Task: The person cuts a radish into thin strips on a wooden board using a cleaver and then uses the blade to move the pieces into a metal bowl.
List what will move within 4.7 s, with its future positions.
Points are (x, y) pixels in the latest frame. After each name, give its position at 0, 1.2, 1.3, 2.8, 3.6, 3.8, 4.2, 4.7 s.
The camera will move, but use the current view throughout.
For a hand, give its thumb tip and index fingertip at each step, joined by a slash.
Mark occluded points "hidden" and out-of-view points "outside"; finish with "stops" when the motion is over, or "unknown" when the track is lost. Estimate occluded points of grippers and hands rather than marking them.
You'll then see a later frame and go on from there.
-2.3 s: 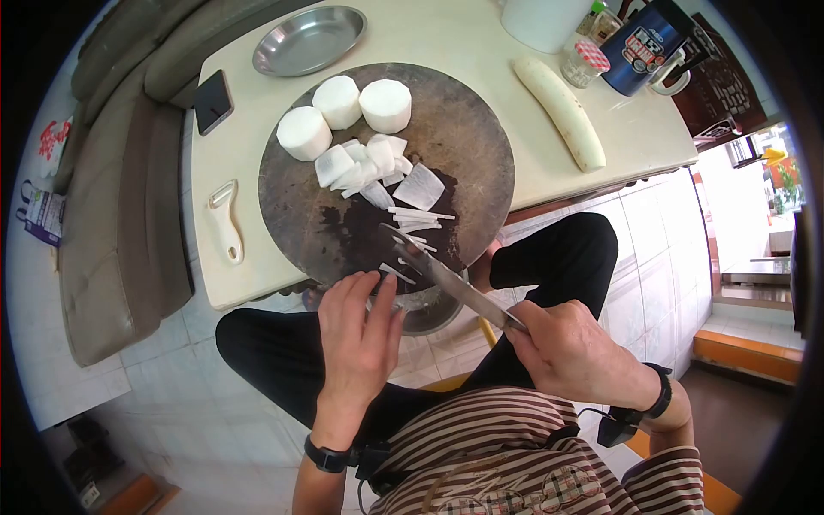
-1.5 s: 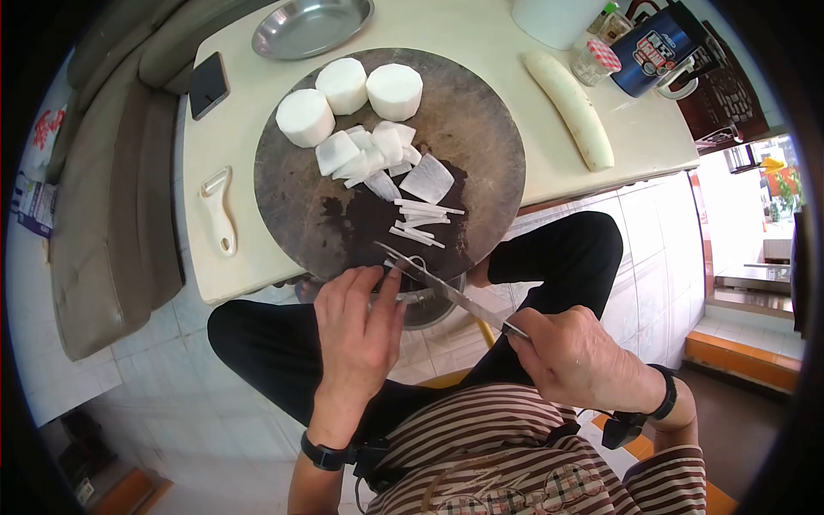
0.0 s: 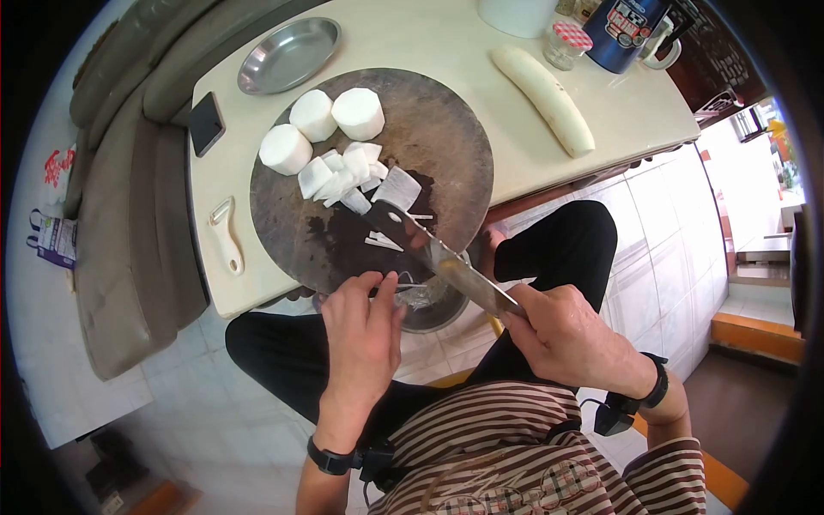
steel cleaver: (445, 261) (448, 269) (447, 273) (392, 275) (459, 243) (460, 245) (460, 248) (449, 271)
left hand: (394, 312)/(394, 276) (364, 290)/(376, 252) (365, 291)/(377, 254) (372, 311)/(377, 288) (385, 301)/(393, 270) (380, 270)/(386, 238) (381, 265)/(388, 235) (372, 289)/(383, 260)
right hand: (506, 322)/(520, 319) (522, 317)/(538, 312) (524, 315)/(538, 311) (499, 311)/(492, 290) (536, 300)/(537, 287) (537, 302)/(536, 287) (531, 304)/(533, 287) (532, 309)/(535, 294)

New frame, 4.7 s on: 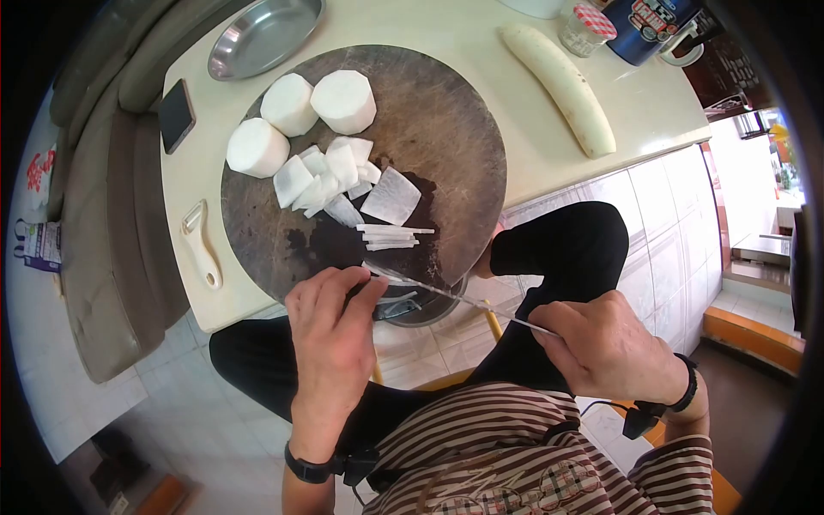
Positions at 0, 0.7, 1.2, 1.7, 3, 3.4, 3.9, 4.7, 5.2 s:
steel cleaver: (453, 296) (463, 282) (451, 304) (445, 308) (479, 276) (478, 276) (459, 301) (439, 290) (427, 291)
left hand: (365, 313)/(377, 283) (365, 329)/(380, 293) (366, 331)/(375, 301) (368, 331)/(368, 312) (360, 294)/(372, 262) (362, 282)/(368, 259) (363, 306)/(371, 279) (363, 336)/(381, 294) (376, 329)/(382, 295)
right hand: (544, 343)/(548, 328) (565, 322)/(575, 319) (560, 339)/(567, 327) (560, 344)/(559, 323) (560, 330)/(572, 326) (559, 329)/(568, 317) (549, 337)/(557, 328) (548, 320)/(555, 313) (531, 312)/(543, 306)

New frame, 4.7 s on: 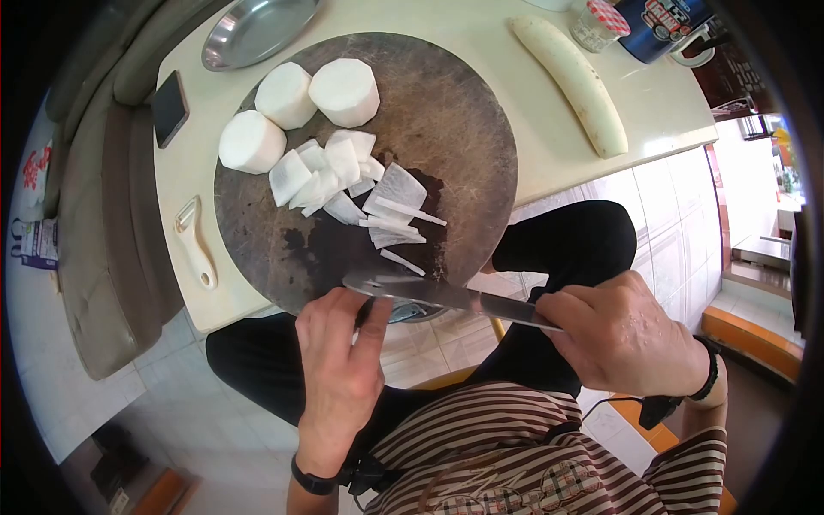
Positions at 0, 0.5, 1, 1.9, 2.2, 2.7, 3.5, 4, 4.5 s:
steel cleaver: (445, 296) (432, 296) (430, 297) (341, 293) (397, 254) (476, 285) (435, 285) (491, 278) (530, 301)
left hand: (365, 340)/(384, 298) (378, 334)/(384, 298) (381, 327)/(382, 301) (375, 327)/(381, 297) (362, 322)/(378, 287) (383, 302)/(399, 261) (383, 315)/(390, 271) (383, 298)/(386, 265) (411, 320)/(398, 275)
right hand: (557, 330)/(565, 323) (540, 321)/(553, 315) (554, 317)/(555, 304) (459, 316)/(459, 303) (522, 302)/(529, 292) (561, 344)/(574, 341) (540, 356)/(544, 343) (571, 365)/(589, 362) (588, 373)/(601, 371)

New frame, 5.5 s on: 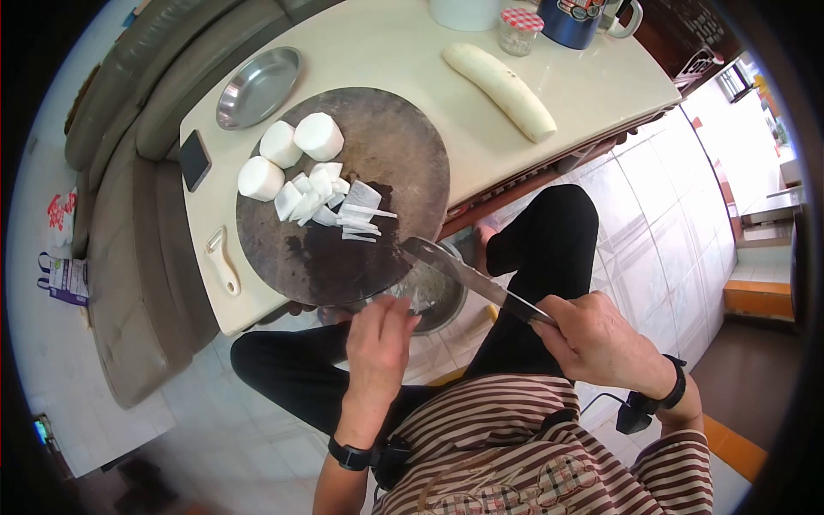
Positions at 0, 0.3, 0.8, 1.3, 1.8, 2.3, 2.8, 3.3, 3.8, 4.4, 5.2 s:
steel cleaver: (471, 277) (470, 274) (465, 258) (447, 254) (445, 260) (426, 294) (431, 271) (416, 301) (411, 300) (383, 296) (351, 281)
left hand: (411, 319)/(405, 302) (395, 314)/(398, 298) (355, 257)/(358, 228) (358, 253)/(359, 224) (367, 292)/(363, 259) (353, 314)/(355, 285) (338, 313)/(339, 290) (338, 313)/(336, 287) (354, 316)/(348, 296) (352, 322)/(347, 303) (351, 323)/(346, 301)
right hand: (537, 331)/(549, 327) (539, 330)/(549, 326) (535, 312)/(544, 309) (518, 307)/(532, 304) (518, 308)/(527, 304) (505, 320)/(515, 315) (513, 306)/(522, 300) (498, 327)/(506, 320) (487, 323)/(496, 314) (470, 298)/(469, 290) (457, 304)/(449, 288)

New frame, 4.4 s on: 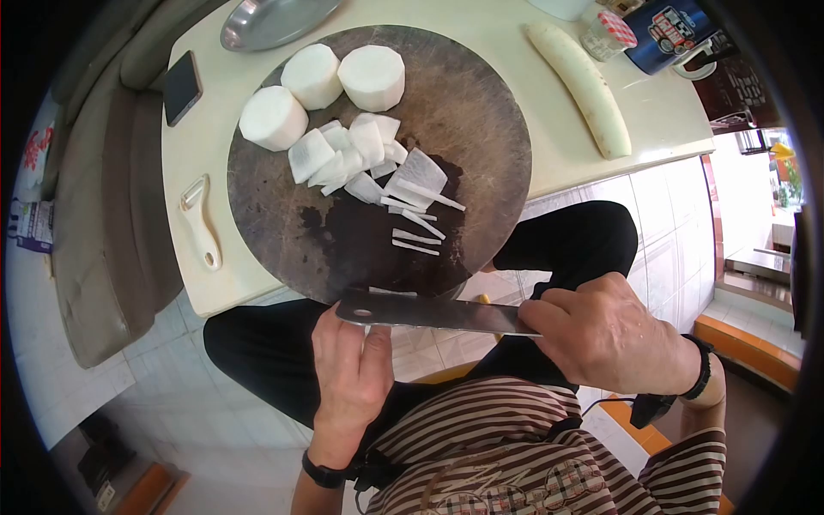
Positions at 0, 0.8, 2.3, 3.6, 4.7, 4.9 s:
steel cleaver: (438, 313) (403, 291) (411, 260) (427, 251) (467, 249) (481, 235)
left hand: (378, 329)/(379, 308) (378, 330)/(381, 308) (417, 300)/(403, 272) (419, 288)/(405, 259) (406, 310)/(398, 280) (416, 306)/(407, 264)
right hand: (547, 334)/(550, 327) (532, 339)/(533, 324) (526, 309)/(526, 294) (551, 296)/(549, 282) (555, 313)/(577, 313) (564, 308)/(580, 308)

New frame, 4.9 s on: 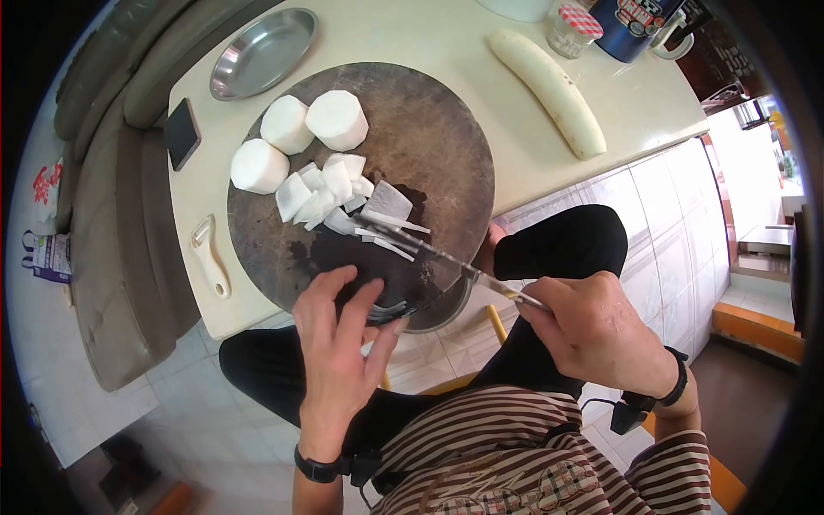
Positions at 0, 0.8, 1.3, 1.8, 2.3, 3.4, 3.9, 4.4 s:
steel cleaver: (440, 255) (441, 256) (420, 261) (407, 269) (407, 269) (430, 218) (434, 222) (407, 262)
white radish strip: (394, 250) (394, 258) (393, 260) (393, 262) (394, 265) (391, 276) hidden hidden
left hand: (393, 323)/(378, 286) (393, 287)/(387, 258) (408, 308)/(393, 268) (410, 318)/(394, 282) (411, 325)/(395, 285) (400, 317)/(387, 270) (381, 283)/(369, 240) (380, 311)/(369, 269)
right hand: (528, 318)/(544, 316) (532, 316)/(541, 309) (526, 293)/(538, 289) (531, 280)/(525, 267) (529, 273)/(522, 259) (523, 269)/(533, 265) (525, 271)/(535, 267) (514, 296)/(528, 289)

